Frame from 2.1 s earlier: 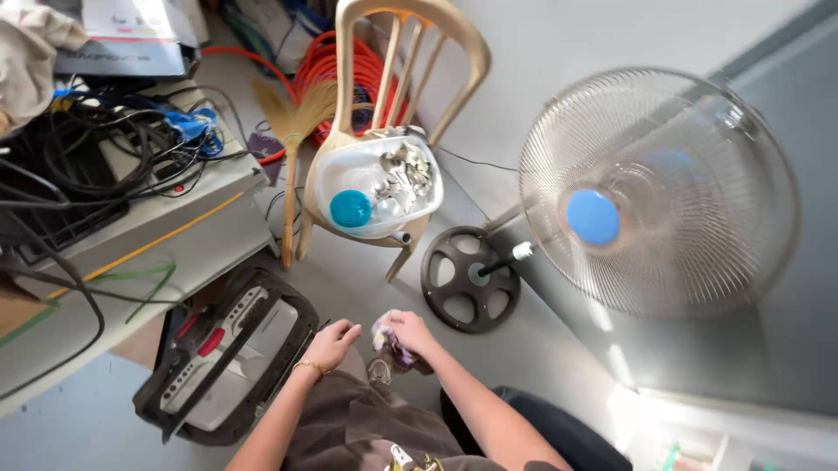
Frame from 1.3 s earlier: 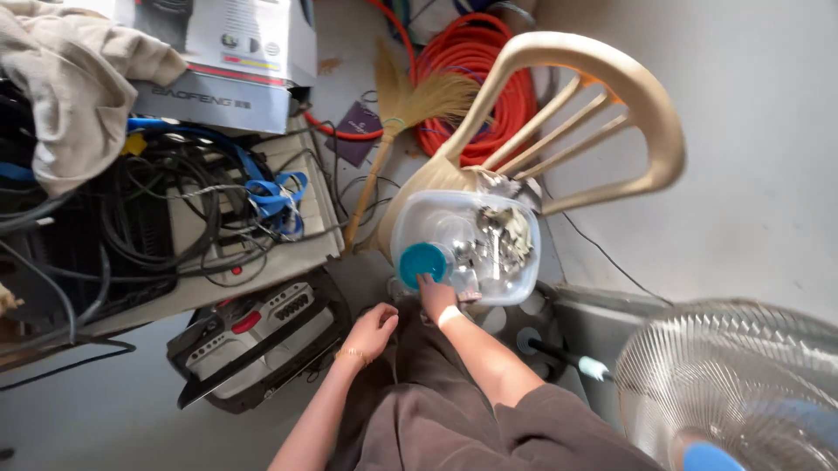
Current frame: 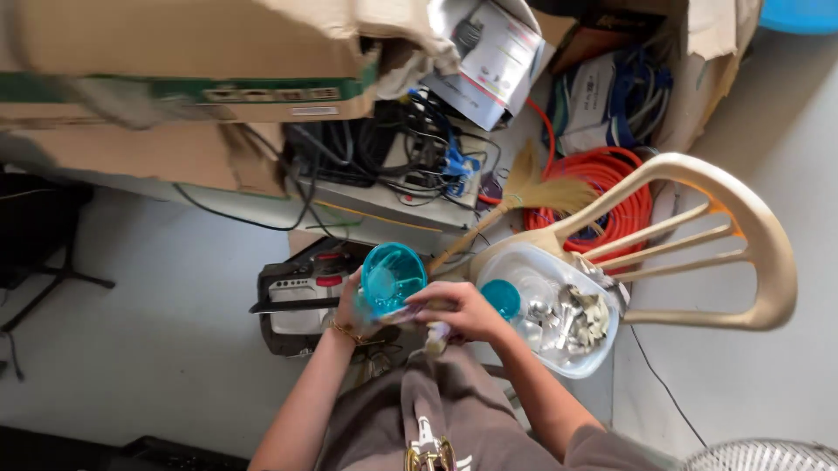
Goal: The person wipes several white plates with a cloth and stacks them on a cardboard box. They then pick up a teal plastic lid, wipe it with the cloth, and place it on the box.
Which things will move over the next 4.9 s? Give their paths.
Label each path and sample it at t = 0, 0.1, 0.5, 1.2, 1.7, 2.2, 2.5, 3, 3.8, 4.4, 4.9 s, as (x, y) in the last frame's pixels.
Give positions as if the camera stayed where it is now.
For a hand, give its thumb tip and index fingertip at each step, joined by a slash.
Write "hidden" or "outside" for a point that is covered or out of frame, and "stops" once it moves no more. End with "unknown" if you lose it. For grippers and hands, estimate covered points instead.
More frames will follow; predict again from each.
purple checked cloth: (426, 323) (432, 290) (412, 311) (425, 312) (465, 337) (367, 295) (367, 305) (392, 246) (367, 269) (416, 276) (402, 275)
teal plastic bowl: (393, 279) (378, 296) (390, 300) (400, 316) (418, 322) (371, 345) (378, 329) (389, 304) (361, 300) (360, 276) (360, 315)
left hand: (363, 261)/(393, 266) (344, 269)/(383, 272) (392, 302)/(394, 282) (414, 324)/(401, 278) (411, 343)/(383, 280) (406, 341)/(397, 310) (380, 338)/(385, 330) (396, 308)/(395, 293) (381, 308)/(376, 277) (324, 303)/(331, 274) (319, 277)/(339, 296)
right hand: (420, 314)/(413, 299) (436, 282)/(430, 271) (369, 313)/(377, 317) (421, 298)/(428, 310) (435, 277)/(438, 296) (347, 320)/(356, 300) (344, 337)/(342, 312) (387, 260)/(390, 253) (350, 292)/(347, 268) (401, 232)/(381, 235) (361, 277)/(373, 261)

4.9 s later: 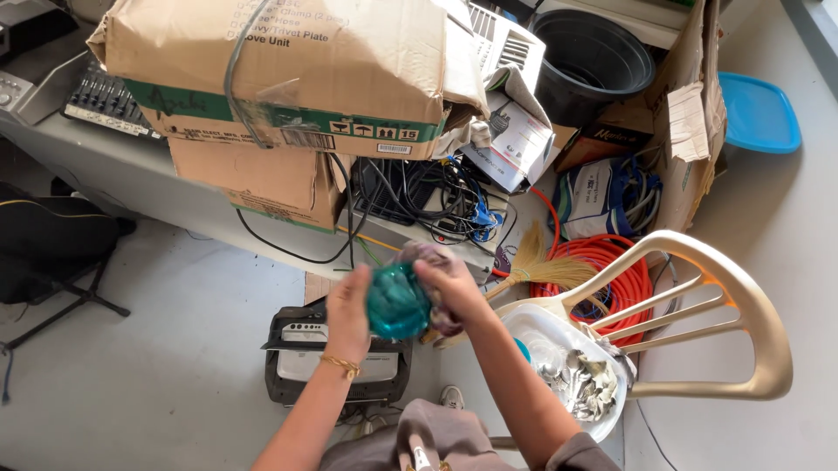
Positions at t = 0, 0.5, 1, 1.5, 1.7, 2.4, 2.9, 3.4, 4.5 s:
purple checked cloth: (433, 277) (452, 260) (461, 237) (523, 243) (526, 301) (511, 409) (535, 398) (481, 274) (338, 255)
teal plastic bowl: (398, 301) (411, 264) (404, 88) outside stops
teal plastic bowl: (520, 352) (520, 352) (520, 352) (520, 352) (520, 352) (485, 367) (495, 352) (492, 331) (355, 301)
left hand: (369, 266)/(382, 286) (442, 289)/(411, 230) (439, 109)/(398, 38) outside (510, 224)/(520, 213) (483, 400)/(486, 395) (504, 346)/(499, 351) (477, 308)/(482, 307) (350, 287)/(352, 276)
right hand: (401, 273)/(410, 265) (454, 237)/(439, 238) (478, 228)/(473, 220) (538, 232)/(528, 225) (540, 290)/(534, 293) (511, 401)/(519, 401) (530, 384)/(539, 388) (486, 278)/(486, 265) (334, 253)/(336, 254)

